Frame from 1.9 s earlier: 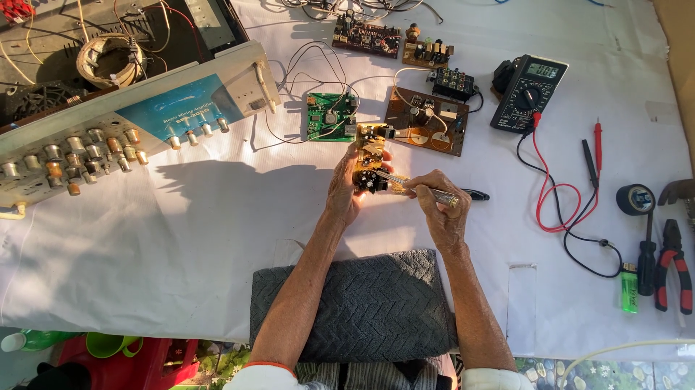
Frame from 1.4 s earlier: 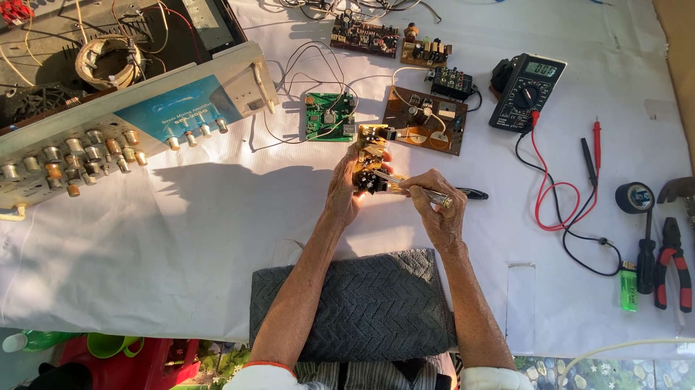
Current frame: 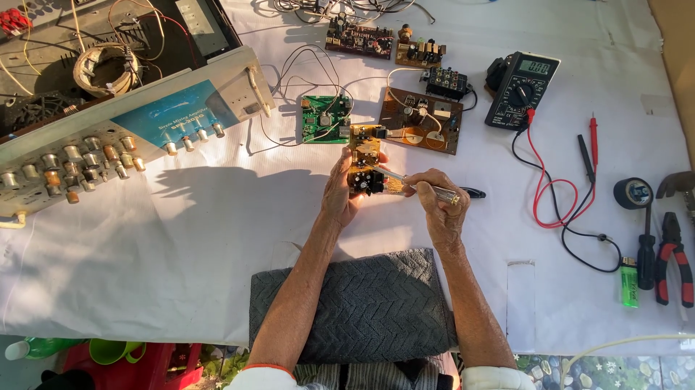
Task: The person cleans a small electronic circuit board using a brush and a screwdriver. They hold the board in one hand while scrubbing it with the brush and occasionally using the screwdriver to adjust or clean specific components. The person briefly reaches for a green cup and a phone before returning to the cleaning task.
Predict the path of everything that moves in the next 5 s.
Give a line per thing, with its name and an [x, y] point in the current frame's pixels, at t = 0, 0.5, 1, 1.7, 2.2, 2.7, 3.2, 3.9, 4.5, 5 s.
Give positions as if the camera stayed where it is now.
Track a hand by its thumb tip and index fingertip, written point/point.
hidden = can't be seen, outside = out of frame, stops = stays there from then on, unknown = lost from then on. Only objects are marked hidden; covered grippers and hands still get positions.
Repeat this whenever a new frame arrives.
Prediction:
small yellow circuit board: [366, 159] [366, 156] [363, 156] [368, 159] [367, 156] [367, 157] [365, 156] [370, 162] [375, 166] [377, 169]
clear-handled tester screwdriver: [418, 185] [402, 191] [395, 191] [407, 187] [409, 185] [404, 184] [399, 187] [427, 177] [429, 182] [425, 184]
left hand: [349, 148]/[369, 139] [350, 150]/[369, 136] [351, 152]/[363, 132] [366, 159]/[367, 139] [364, 155]/[365, 136] [364, 155]/[365, 137] [362, 156]/[363, 138] [370, 157]/[372, 143] [379, 162]/[380, 153] [383, 165]/[385, 157]
right hand: [415, 182]/[404, 183] [393, 189]/[390, 185] [387, 190]/[383, 187] [402, 185]/[397, 181] [403, 184]/[397, 181] [398, 184]/[394, 180] [391, 189]/[386, 187] [435, 178]/[421, 177] [433, 182]/[419, 179] [424, 181]/[414, 179]

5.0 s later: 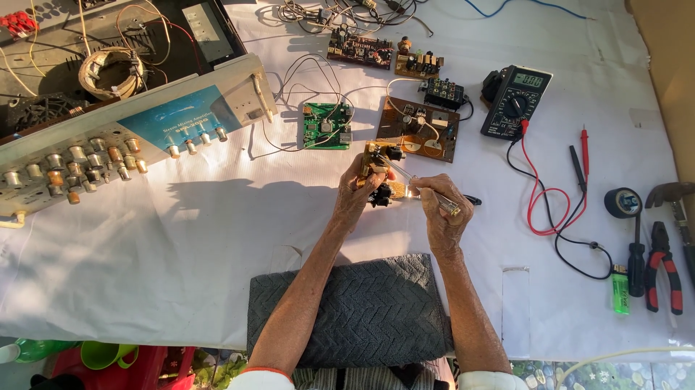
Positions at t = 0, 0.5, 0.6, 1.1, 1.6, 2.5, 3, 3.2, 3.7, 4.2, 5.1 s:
small yellow circuit board: [377, 173] [378, 175] [379, 174] [376, 164] [370, 161] [366, 157] [362, 154] [361, 153] [356, 146] stops
clear-handled tester screwdriver: [425, 188] [426, 188] [429, 188] [439, 179] [447, 186] [438, 189] [433, 189] [432, 191] [429, 190] [429, 185] [433, 183]
left hand: [383, 170]/[385, 162] [387, 171]/[389, 162] [388, 170]/[389, 157] [367, 165]/[374, 147] [364, 162]/[369, 144] [355, 158]/[359, 137] [347, 158]/[350, 138] [347, 157]/[350, 138] [349, 156]/[349, 136] [360, 159]/[350, 137] [356, 154]/[350, 138]
right hand: [424, 186]/[414, 184] [425, 187]/[414, 184] [431, 185]/[419, 182] [450, 175]/[433, 180] [471, 176]/[446, 184] [449, 180]/[430, 189] [437, 182]/[421, 189] [435, 184]/[421, 189] [429, 188]/[419, 190] [426, 181]/[422, 180] [437, 179]/[425, 179]

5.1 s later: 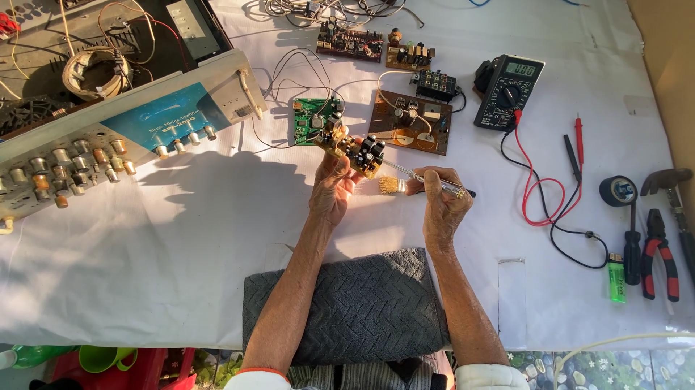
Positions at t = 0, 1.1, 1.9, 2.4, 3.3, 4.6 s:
clear-handled tester screwdriver: [425, 178] [420, 186] [475, 170] [461, 165] stops
black-handled paintbrush: [427, 188] [427, 188] [427, 188] [421, 187] [439, 170] [435, 166]
left hand: [347, 150]/[341, 134] [343, 157]/[341, 145] [335, 157]/[337, 143] [329, 150]/[336, 137] [324, 158]/[337, 149] [332, 150]/[343, 136]
right hand: [428, 173]/[417, 174] [413, 181]/[409, 182] [491, 152]/[490, 159] [436, 204]/[446, 186] [453, 167]/[464, 154] [449, 158]/[440, 163]

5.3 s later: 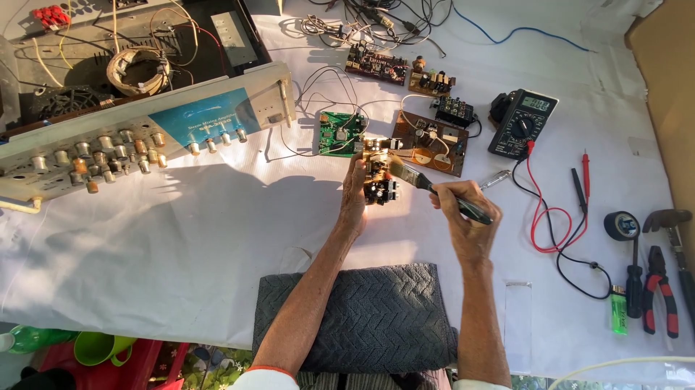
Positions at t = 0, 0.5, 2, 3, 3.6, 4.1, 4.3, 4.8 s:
black-handled paintbrush: [438, 191] [428, 204] [434, 209] [442, 208] [438, 209] [440, 216] [439, 215] [418, 223]
left hand: [357, 162]/[370, 152] [364, 161]/[375, 149] [362, 162]/[373, 151] [354, 158]/[364, 147] [352, 159]/[367, 147] [364, 154]/[359, 141] [353, 157]/[350, 147] [362, 157]/[355, 141]
right hand: [439, 190]/[436, 193] [410, 208]/[413, 206] [419, 206]/[421, 211] [446, 196]/[442, 207] [423, 216]/[424, 212] [428, 221]/[432, 222] [426, 223]/[429, 221] [414, 224]/[413, 228]

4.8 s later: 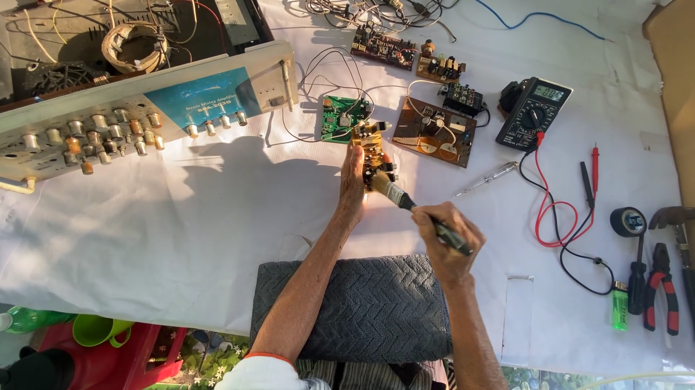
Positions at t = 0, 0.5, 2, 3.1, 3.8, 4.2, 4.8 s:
small yellow circuit board: [372, 155] [369, 155] [391, 155] [400, 159] [403, 160] [383, 158] [381, 161]
black-handled paintbrush: [421, 213] [416, 218] [476, 175] [464, 178] [466, 166] [466, 136] [425, 119]
left hand: [366, 145]/[358, 128] [364, 149]/[352, 127] [389, 157]/[375, 124] [392, 159]/[389, 131] [392, 162]/[390, 132] [361, 154]/[367, 142] [366, 151]/[377, 135]
right hand: [417, 215]/[416, 219] [415, 215]/[411, 220] [484, 163]/[475, 170] [458, 170]/[457, 173] [475, 160]/[469, 166] [465, 125]/[466, 135] [429, 101]/[426, 111]

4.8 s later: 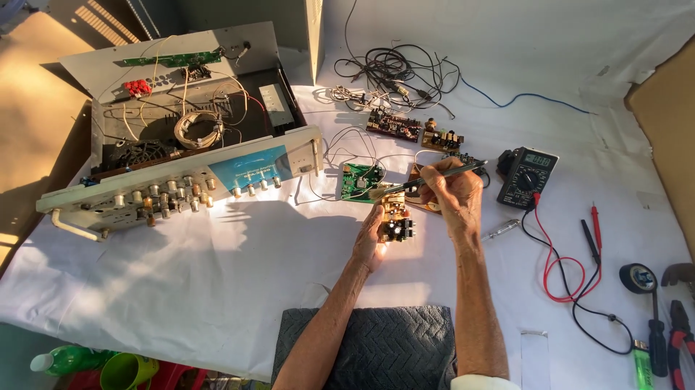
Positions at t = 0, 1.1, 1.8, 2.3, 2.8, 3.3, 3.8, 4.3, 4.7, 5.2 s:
black-handled paintbrush: [428, 179] [428, 176] [408, 183] [455, 201] [443, 205] [442, 213] [448, 215] stops
right hand: [430, 165]/[428, 172] [445, 168]/[435, 175] [432, 178]/[421, 183] [484, 196]/[467, 201] [445, 199]/[440, 205] [444, 209]/[438, 206] [450, 211]/[442, 211] stops

